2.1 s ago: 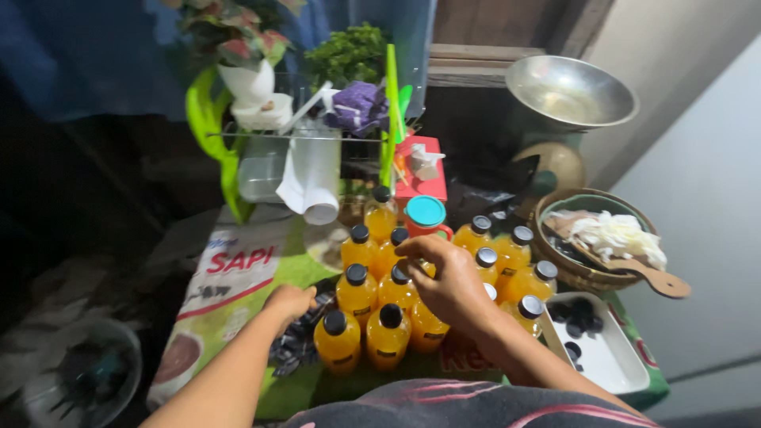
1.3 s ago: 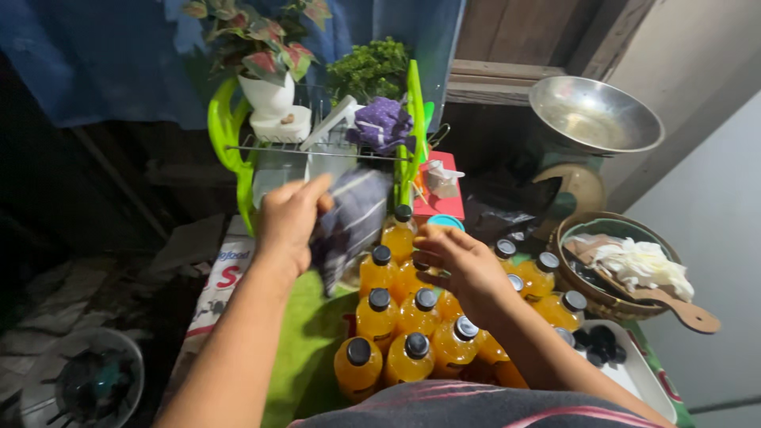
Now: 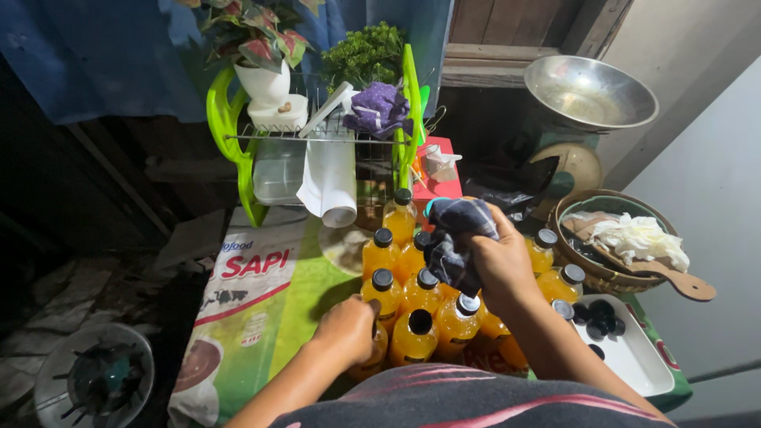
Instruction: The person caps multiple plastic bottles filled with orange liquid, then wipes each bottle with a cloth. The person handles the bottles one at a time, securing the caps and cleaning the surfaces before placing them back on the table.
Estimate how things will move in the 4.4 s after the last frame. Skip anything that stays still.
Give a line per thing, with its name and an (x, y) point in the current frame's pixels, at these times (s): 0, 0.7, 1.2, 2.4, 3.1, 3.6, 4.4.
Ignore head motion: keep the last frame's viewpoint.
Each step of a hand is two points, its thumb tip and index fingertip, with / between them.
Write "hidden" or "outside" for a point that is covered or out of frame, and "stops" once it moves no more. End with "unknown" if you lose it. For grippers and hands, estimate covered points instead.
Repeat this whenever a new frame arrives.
dark plaid cloth: (458, 241) (443, 277) (412, 305) (433, 165) (433, 161) (410, 217) (493, 182)
orange juice bottle with black cap: (371, 348) (393, 236) (450, 223) (411, 228) (408, 230) (394, 211) (412, 221)
left hand: (372, 341)/(371, 319) (421, 196)/(422, 172) (485, 200)/(469, 142) (395, 189)/(401, 173) (391, 183)/(403, 174) (392, 201)/(391, 178) (397, 181)/(411, 172)
right hand: (462, 237)/(460, 202) (431, 242)/(413, 228) (439, 234)/(402, 249) (433, 161)/(439, 143) (428, 151)/(434, 145) (395, 244)/(422, 201) (493, 150)/(471, 148)

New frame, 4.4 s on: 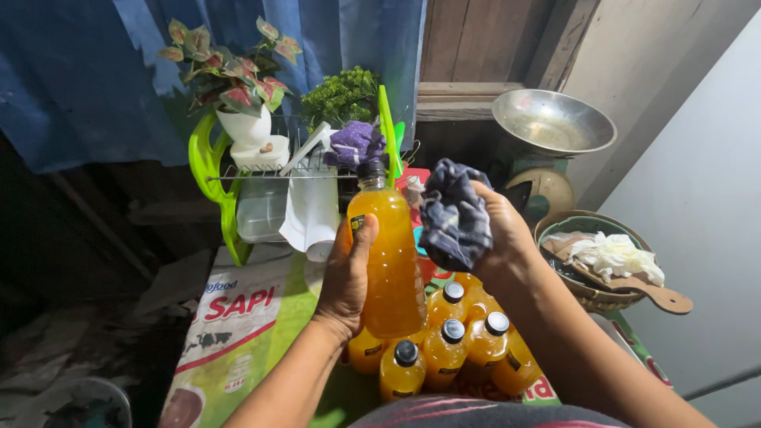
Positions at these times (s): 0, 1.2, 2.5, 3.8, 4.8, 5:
dark plaid cloth: (455, 216) (444, 236) (430, 230) (399, 318) (399, 324) (400, 308)
orange juice bottle with black cap: (386, 256) (408, 254) (384, 241) (363, 229) (361, 225) (363, 217)
left hand: (367, 219)/(383, 209) (417, 222)/(410, 201) (399, 221)/(397, 190) (380, 215)/(379, 183) (364, 203)/(371, 163) (379, 211)/(362, 163)
right hand: (459, 185)/(439, 184) (433, 216)/(439, 198) (424, 178)/(406, 183) (388, 250)/(364, 268) (384, 262)/(363, 266) (397, 242)/(368, 254)

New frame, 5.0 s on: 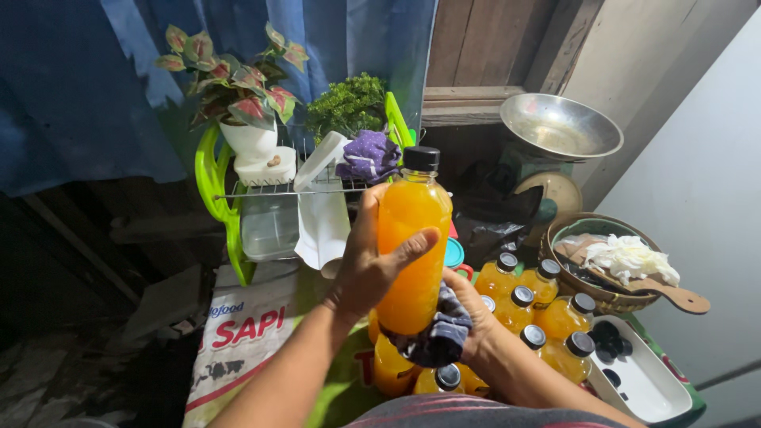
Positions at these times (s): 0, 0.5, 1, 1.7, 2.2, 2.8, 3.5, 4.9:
dark plaid cloth: (438, 333) (452, 274) (441, 324) (430, 311) (417, 325) (450, 307) (470, 307) (465, 303)
orange juice bottle with black cap: (413, 245) (411, 264) (415, 256) (394, 240) (379, 244) (309, 284) (296, 303) (282, 311)
left hand: (434, 239)/(406, 185) (451, 273)/(411, 218) (451, 273)/(415, 211) (434, 242)/(401, 188) (418, 242)/(375, 188) (328, 276)/(282, 244) (317, 311)/(270, 286) (396, 343)/(383, 327)
right hand: (429, 261)/(397, 276) (451, 192)/(423, 202) (426, 253)/(402, 270) (416, 238)/(377, 256) (404, 269)/(377, 287) (440, 258)/(421, 271) (464, 256)/(445, 262) (468, 264)/(453, 269)

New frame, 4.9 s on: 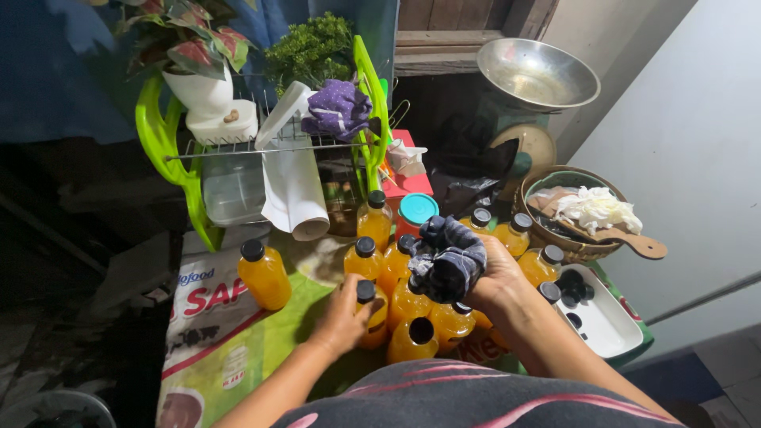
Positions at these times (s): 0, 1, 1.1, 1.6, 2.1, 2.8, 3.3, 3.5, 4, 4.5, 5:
dark plaid cloth: (448, 258) (379, 258) (383, 258) (390, 267) (395, 289) (401, 282) (397, 206) (398, 219) (407, 237) (395, 292) (407, 268)
orange juice bottle with black cap: (370, 314) (334, 230) (339, 230) (351, 228) (362, 211) (356, 196) (354, 224) (351, 225) (359, 228) (359, 201) (368, 167)
left hand: (379, 300)/(366, 285) (315, 147)/(322, 157) (329, 145)/(334, 157) (354, 142)/(352, 149) (387, 129)/(367, 121) (403, 183)/(314, 134) (394, 204)/(338, 159) (394, 203)/(337, 158) (407, 217)/(351, 159) (405, 194)/(352, 124) (397, 192)/(315, 127)
right hand: (451, 218)/(436, 224) (371, 225)/(378, 213) (378, 214)/(378, 212) (388, 207)/(374, 211) (386, 217)/(352, 230) (406, 211)/(374, 216) (409, 143)/(385, 149) (400, 149)/(379, 157) (403, 167)/(381, 173) (382, 215)/(347, 232) (409, 198)/(377, 194)

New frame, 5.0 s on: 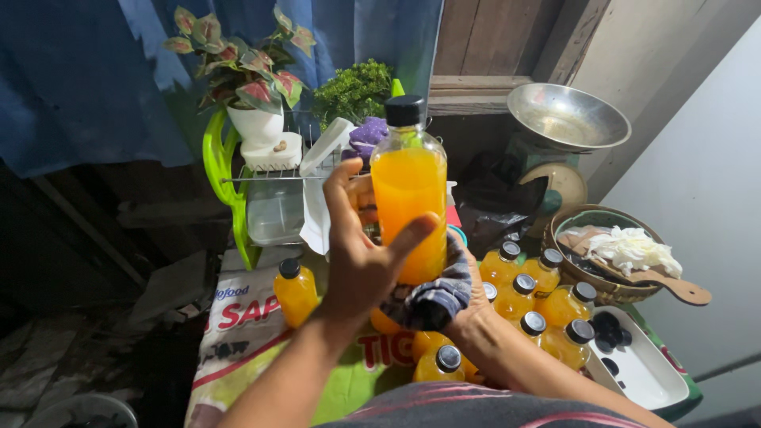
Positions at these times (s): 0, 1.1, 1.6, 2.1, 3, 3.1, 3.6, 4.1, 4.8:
dark plaid cloth: (435, 295) (430, 232) (440, 280) (443, 290) (423, 296) (422, 299) (427, 232) (428, 305) (429, 304)
orange juice bottle with black cap: (409, 196) (387, 240) (401, 235) (411, 230) (372, 216) (376, 216) (387, 248) (392, 245) (395, 221)
left hand: (434, 219)/(364, 161) (415, 243)/(389, 192) (422, 244)/(389, 179) (431, 251)/(403, 181) (415, 211)/(349, 175) (409, 215)/(363, 180) (418, 258)/(385, 200) (422, 252)/(385, 196) (426, 235)/(391, 172)
right hand: (440, 229)/(409, 223) (435, 161)/(417, 167) (429, 198)/(397, 207) (425, 212)/(394, 221) (426, 227)/(401, 228) (419, 230)/(394, 234) (435, 162)/(412, 172) (405, 238)/(380, 250) (408, 229)/(378, 235)

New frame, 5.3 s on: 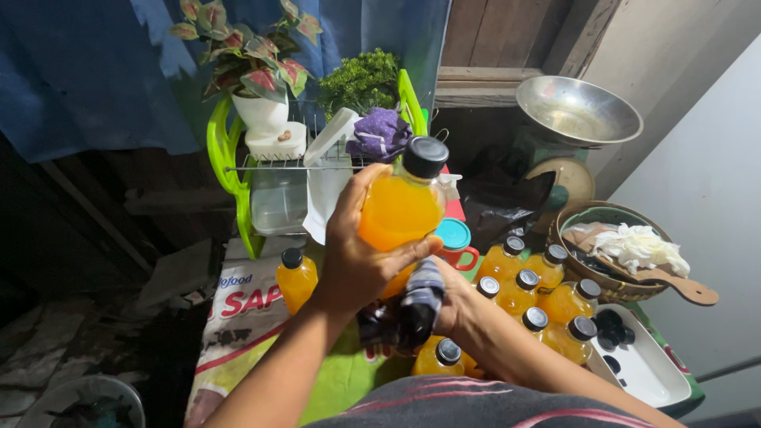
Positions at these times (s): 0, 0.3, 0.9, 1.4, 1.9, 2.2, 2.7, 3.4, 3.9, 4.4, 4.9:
dark plaid cloth: (411, 307) (413, 277) (408, 269) (409, 268) (414, 269) (404, 274) (432, 259) (490, 276) (488, 299) (439, 319) (413, 363)
orange juice bottle with black cap: (401, 216) (358, 240) (285, 305) (285, 309) (289, 323) (287, 321) stops
orange juice bottle with black cap: (440, 359) (440, 359) (440, 359) (440, 359) (440, 359) (440, 359) (440, 359) (454, 365) (444, 372) (454, 327) (414, 311)
left hand: (440, 242)/(394, 168) (391, 257)/(345, 198) (312, 306)/(270, 282) (308, 316)/(272, 289) (310, 333)/(282, 302) (308, 330)/(285, 293) (317, 367)/(296, 364) (453, 363)/(454, 342) (422, 347)/(413, 329) (439, 287)/(423, 268) (442, 266)/(430, 222)
right hand: (392, 244)/(376, 253) (408, 235)/(402, 239) (405, 225)/(399, 233) (413, 227)/(404, 235) (416, 226)/(407, 235) (405, 231)/(396, 240) (435, 213)/(424, 221) (494, 231)/(485, 229) (480, 252)/(468, 261) (427, 266)/(407, 279) (412, 302)/(369, 313)

